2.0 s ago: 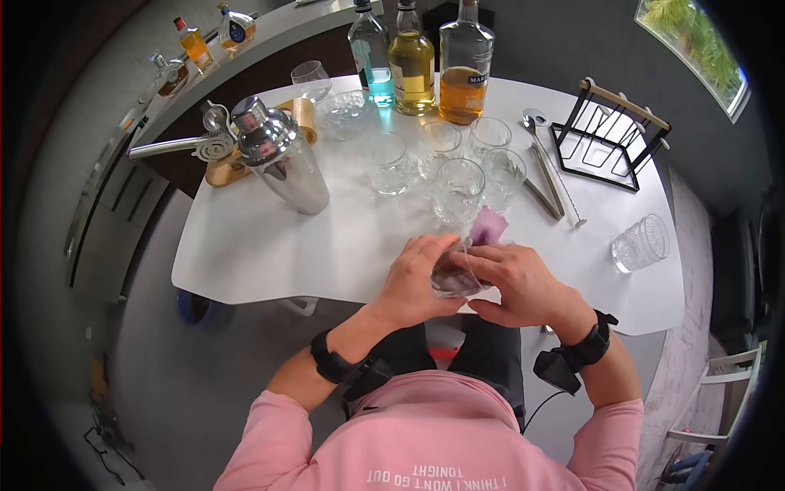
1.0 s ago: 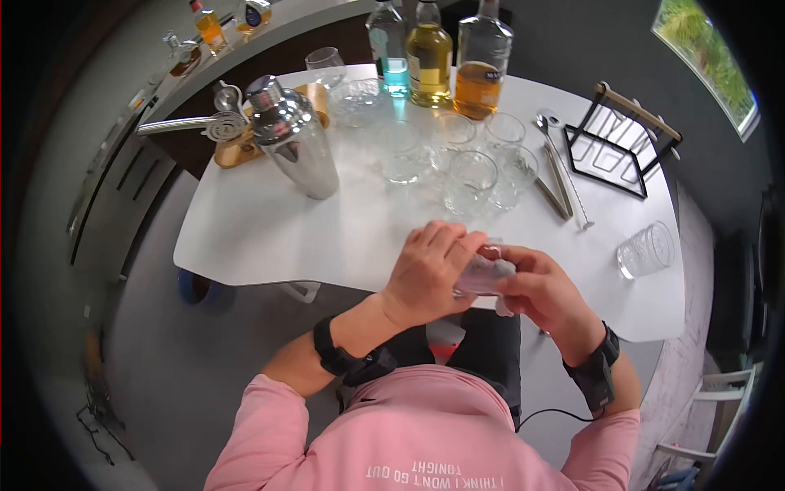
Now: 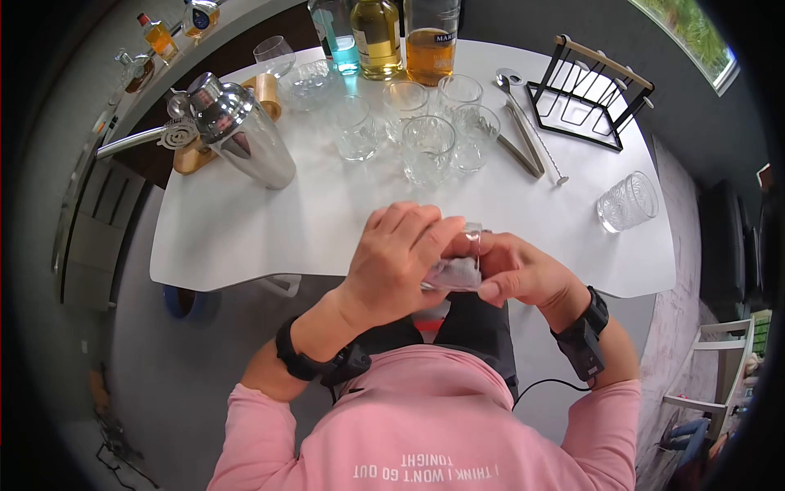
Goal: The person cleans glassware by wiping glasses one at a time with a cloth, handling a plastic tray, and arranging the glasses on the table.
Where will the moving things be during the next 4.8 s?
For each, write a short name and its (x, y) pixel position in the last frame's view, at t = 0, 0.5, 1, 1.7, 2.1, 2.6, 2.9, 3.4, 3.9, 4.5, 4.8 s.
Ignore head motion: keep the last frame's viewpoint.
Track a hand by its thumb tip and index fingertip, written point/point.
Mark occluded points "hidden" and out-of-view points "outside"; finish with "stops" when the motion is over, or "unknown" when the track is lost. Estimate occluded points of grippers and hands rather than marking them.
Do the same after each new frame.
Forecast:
clear tumbler glass: (451, 258) (426, 245) (436, 247) (425, 233) (431, 216) (430, 221) (397, 204) (339, 193) (338, 185) (335, 179) (335, 179)
pink and gray cloth: (457, 269) (490, 205) (452, 184) (479, 207) (466, 193) (492, 191) (479, 206) (542, 190) (549, 181) (533, 177) (554, 174)
left hand: (440, 279)/(458, 221) (447, 258)/(428, 211) (435, 247)/(425, 195) (439, 250)/(418, 184) (453, 233)/(417, 173) (457, 255)/(414, 177) (425, 231)/(375, 168) (365, 206)/(321, 168) (360, 203)/(319, 161) (354, 199)/(311, 156) (331, 226)/(296, 194)
right hand: (482, 298)/(434, 258) (503, 221)/(504, 208) (475, 201)/(475, 187) (465, 197)/(456, 176) (482, 190)/(461, 181) (467, 198)/(443, 191) (478, 202)/(463, 198) (551, 198)/(566, 170) (544, 192)/(564, 162) (539, 194)/(542, 170) (473, 187)/(465, 153)

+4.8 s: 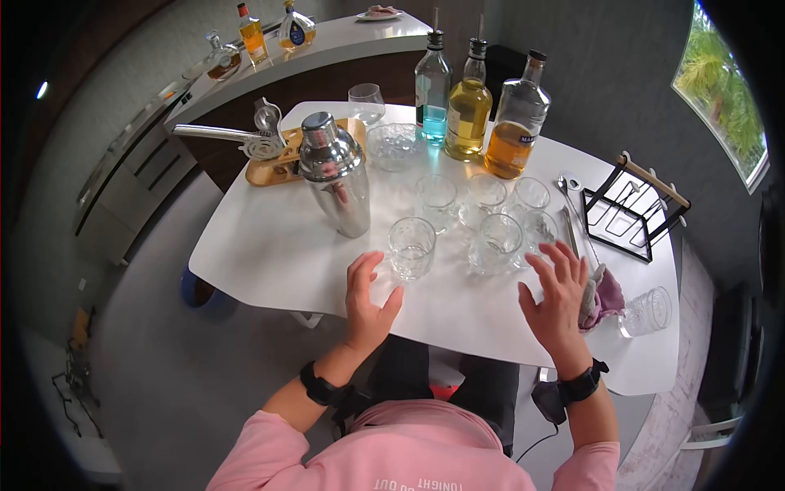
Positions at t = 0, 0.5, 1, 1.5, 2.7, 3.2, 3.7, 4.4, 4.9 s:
clear tumbler glass: (495, 244) (495, 244) (495, 244) (499, 268) (513, 289) (524, 300) (527, 299) (523, 316) (523, 309)
pink and gray cloth: (599, 297) (599, 297) (599, 297) (595, 298) (550, 279) (553, 303) (548, 315) (545, 316) (538, 321)
left hand: (400, 289)/(378, 254) (400, 308)/(396, 287) (474, 321)/(465, 269) (499, 293)/(484, 244) (513, 308)/(517, 259) (509, 317)/(531, 274) (512, 315)/(531, 274) (505, 332)/(533, 291) (511, 328)/(531, 283)
right hand: (528, 286)/(530, 259) (505, 266)/(505, 252) (538, 286)/(545, 271) (601, 318)/(606, 310) (543, 304)/(543, 284) (527, 341)/(510, 307) (544, 308)/(532, 292) (525, 360)/(508, 307) (530, 330)/(523, 304)

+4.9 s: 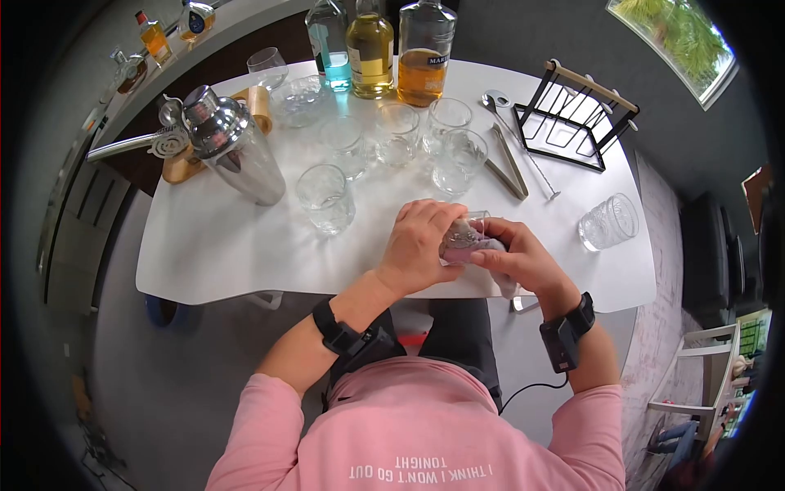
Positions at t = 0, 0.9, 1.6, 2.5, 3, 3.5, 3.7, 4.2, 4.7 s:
clear tumbler glass: (462, 238) (439, 220) (413, 208) (410, 202) stops
pink and gray cloth: (476, 248) (460, 194) (499, 215) stops
black plastic tray: hidden hidden hidden hidden hidden hidden hidden (296, 389) (392, 304)
left hand: (455, 261)/(464, 207) (460, 247)/(439, 192) (433, 232)/(389, 187) (371, 303)/(363, 270) (311, 442)/(317, 439) (297, 450)/(302, 448) (291, 456)/(296, 454) (279, 393)/(294, 379) (363, 316)/(383, 306)
right hand: (473, 260)/(460, 232) (478, 203)/(455, 193) (526, 218)/(512, 207) (505, 242)/(507, 211) (511, 250)/(522, 221) (514, 252)/(519, 227) (515, 252)/(519, 228) (515, 252)/(519, 228) (476, 287)/(482, 236)

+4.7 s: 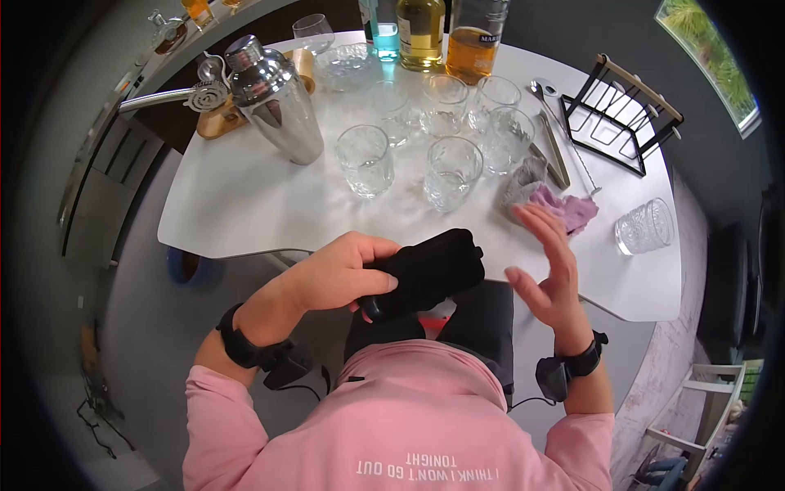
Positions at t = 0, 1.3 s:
black plastic tray: (423, 274) (460, 292)
left hand: (391, 283)/(413, 275) (422, 336)/(443, 210)
right hand: (512, 267)/(525, 213) (481, 294)/(465, 290)

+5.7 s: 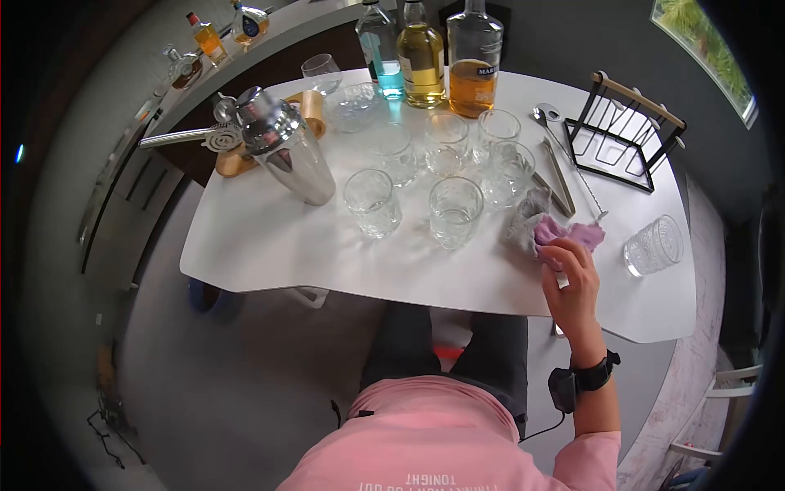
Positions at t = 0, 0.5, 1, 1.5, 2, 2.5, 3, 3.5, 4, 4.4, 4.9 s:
clear tumbler glass: (455, 212) (455, 212) (455, 212) (455, 212) (445, 208) (428, 200) stops
clear tumbler glass: (508, 174) (508, 174) (508, 174) (508, 174) (508, 174) (508, 174) (508, 174) (525, 207) (535, 229) (544, 233) (545, 241)
pink and gray cloth: (549, 231) (549, 230) (544, 226) (545, 223) (552, 243) (550, 241) (557, 248) (582, 217) (550, 246) (586, 274) (573, 281)
right hand: (550, 266)/(549, 251) (539, 264)/(539, 247) (541, 252)/(541, 216) (551, 242)/(555, 221) (538, 260)/(537, 233) (536, 259)/(537, 233) (546, 255)/(553, 233) (577, 231)/(586, 223) (546, 275)/(531, 240) (582, 229)/(566, 219) (561, 253)/(541, 234)

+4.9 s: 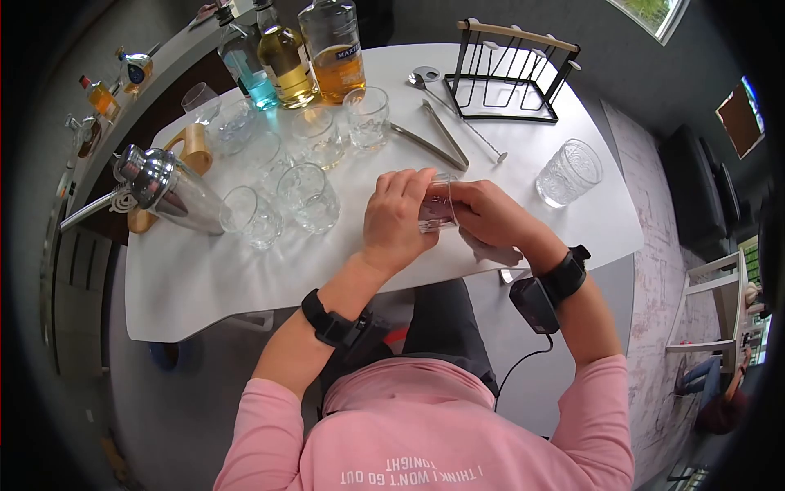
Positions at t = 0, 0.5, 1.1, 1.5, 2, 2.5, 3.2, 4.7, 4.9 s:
clear tumbler glass: (434, 203) (433, 214) (432, 207) (433, 215) (435, 210) (415, 195) (423, 196) (375, 189) (375, 189)
pink and gray cloth: (478, 233) (466, 240) (449, 203) (441, 205) (450, 203) (482, 149) (463, 197) (446, 186) (426, 182)
left hand: (428, 226)/(434, 172) (429, 235)/(438, 179) (432, 231)/(426, 176) (431, 236)/(433, 183) (429, 231)/(434, 180) (434, 215)/(402, 172) (447, 223)/(409, 173) (350, 272)/(327, 229) (259, 267)/(251, 257)
right hand: (456, 209)/(429, 196) (458, 238)/(434, 208) (480, 208)/(464, 180) (464, 263)/(416, 221) (462, 222)/(425, 200) (535, 187)/(527, 170) (466, 189)/(447, 184) (450, 207)/(450, 178) (437, 206)/(433, 180)

